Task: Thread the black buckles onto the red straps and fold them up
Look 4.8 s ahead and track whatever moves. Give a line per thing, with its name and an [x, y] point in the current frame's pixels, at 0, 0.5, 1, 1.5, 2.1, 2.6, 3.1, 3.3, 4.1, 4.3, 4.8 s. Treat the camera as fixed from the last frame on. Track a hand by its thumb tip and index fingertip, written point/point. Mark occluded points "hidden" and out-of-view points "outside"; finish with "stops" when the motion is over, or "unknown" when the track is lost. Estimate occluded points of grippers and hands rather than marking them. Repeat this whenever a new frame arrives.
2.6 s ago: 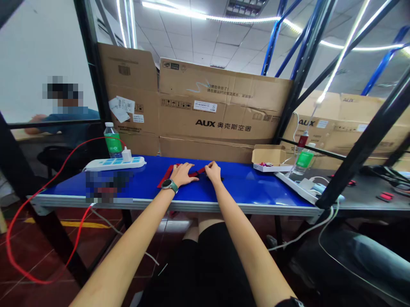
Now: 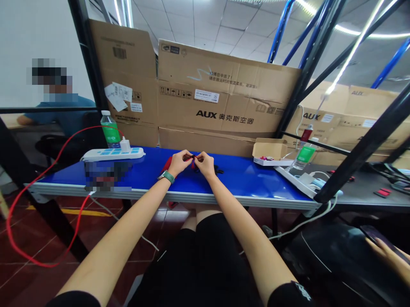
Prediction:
left hand: [193, 159]/[193, 157] [193, 162]/[193, 163] [190, 159]/[191, 159] [191, 160]/[193, 160] [191, 161]/[193, 162] [193, 162]/[196, 163] [195, 163]/[192, 161] [194, 163]/[193, 163] [198, 164]/[195, 161] stops

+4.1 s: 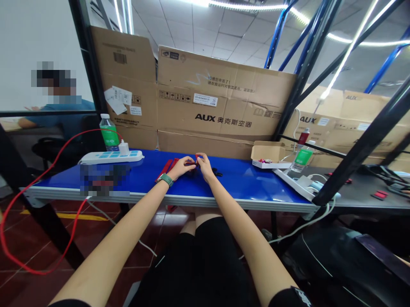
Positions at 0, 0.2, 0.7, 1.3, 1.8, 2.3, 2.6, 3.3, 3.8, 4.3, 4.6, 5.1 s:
left hand: [197, 166]/[194, 163] [198, 167]/[193, 164] [196, 168]/[192, 163] [192, 160]/[190, 157] [194, 161]/[192, 157] [194, 163]/[193, 161] [193, 161]/[192, 159] [191, 162]/[193, 162] [187, 160]/[190, 160] [193, 162]/[191, 162] [190, 161]/[188, 162] [186, 158]/[186, 160]

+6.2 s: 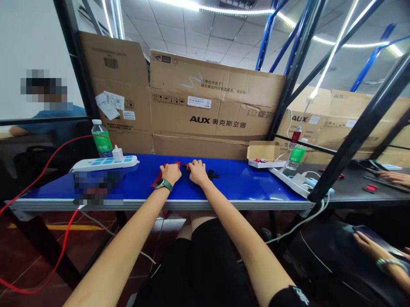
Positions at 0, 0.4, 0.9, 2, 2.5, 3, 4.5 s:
red strap: hidden [177, 166] [179, 162] [196, 171] [197, 170] [194, 171] [194, 175]
left hand: [178, 170]/[179, 170] [178, 170]/[177, 169] [178, 162]/[177, 162] [190, 174]/[193, 174] [189, 174]/[193, 175] [187, 174]/[189, 175] [170, 161]/[176, 156]
right hand: [192, 171]/[188, 168] [200, 169]/[200, 164] [199, 170]/[197, 169] [208, 158]/[202, 162] [208, 159]/[206, 163] [201, 160]/[201, 165] [182, 176]/[182, 175]

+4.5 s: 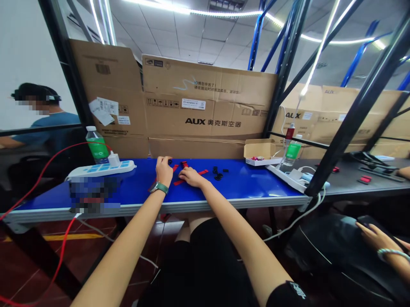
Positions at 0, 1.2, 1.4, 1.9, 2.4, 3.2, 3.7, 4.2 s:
black plastic buckle: [170, 161] [182, 165] [182, 165] [182, 166] [183, 169] stops
left hand: [166, 164]/[172, 159] [181, 165]/[185, 163] [183, 165]/[185, 164] [184, 168]/[186, 167] [185, 170]/[183, 167] [184, 170]/[182, 168] [187, 171]/[184, 169] [187, 171]/[186, 167]
right hand: [180, 178]/[179, 178] [186, 168]/[185, 169] [185, 168]/[186, 170] [184, 168]/[186, 166] [182, 172]/[186, 170] [185, 169]/[184, 166] [185, 171]/[186, 170] [185, 168]/[187, 168]

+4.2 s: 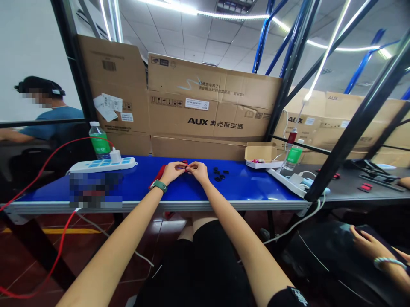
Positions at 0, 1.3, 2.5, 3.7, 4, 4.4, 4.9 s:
red strap: [188, 171] [192, 173] [195, 177] stops
left hand: [188, 170]/[187, 166] [183, 169]/[185, 165] [190, 174]/[189, 177] [193, 177]/[196, 174] [194, 179]/[196, 178] stops
right hand: [186, 168]/[188, 168] [182, 173]/[183, 167] [207, 171]/[212, 166] [212, 167]/[221, 167] [214, 170]/[220, 167] [212, 169]/[213, 167] [210, 167]/[209, 162]

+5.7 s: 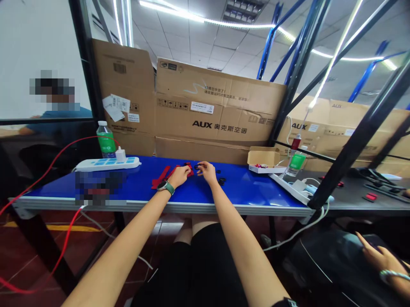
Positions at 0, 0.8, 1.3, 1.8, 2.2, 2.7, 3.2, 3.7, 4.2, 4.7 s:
black plastic buckle: [199, 167] [193, 171] [191, 170] [190, 172] [190, 173] [188, 173] hidden hidden hidden hidden
left hand: [190, 171]/[191, 173] [189, 174]/[190, 176] [189, 172]/[190, 170] [190, 175]/[191, 171] [189, 176]/[189, 171] [188, 175]/[187, 172] [187, 165]/[189, 165] [187, 165]/[188, 164] [186, 164]/[188, 164] [188, 168]/[190, 168]
right hand: [199, 167]/[197, 164] [194, 172]/[193, 169] [193, 171]/[192, 172] [198, 170]/[198, 171] [203, 170]/[204, 167] [204, 166]/[203, 165] [194, 166]/[190, 164] [192, 167]/[188, 167] [192, 166]/[189, 168] [192, 169]/[191, 172]

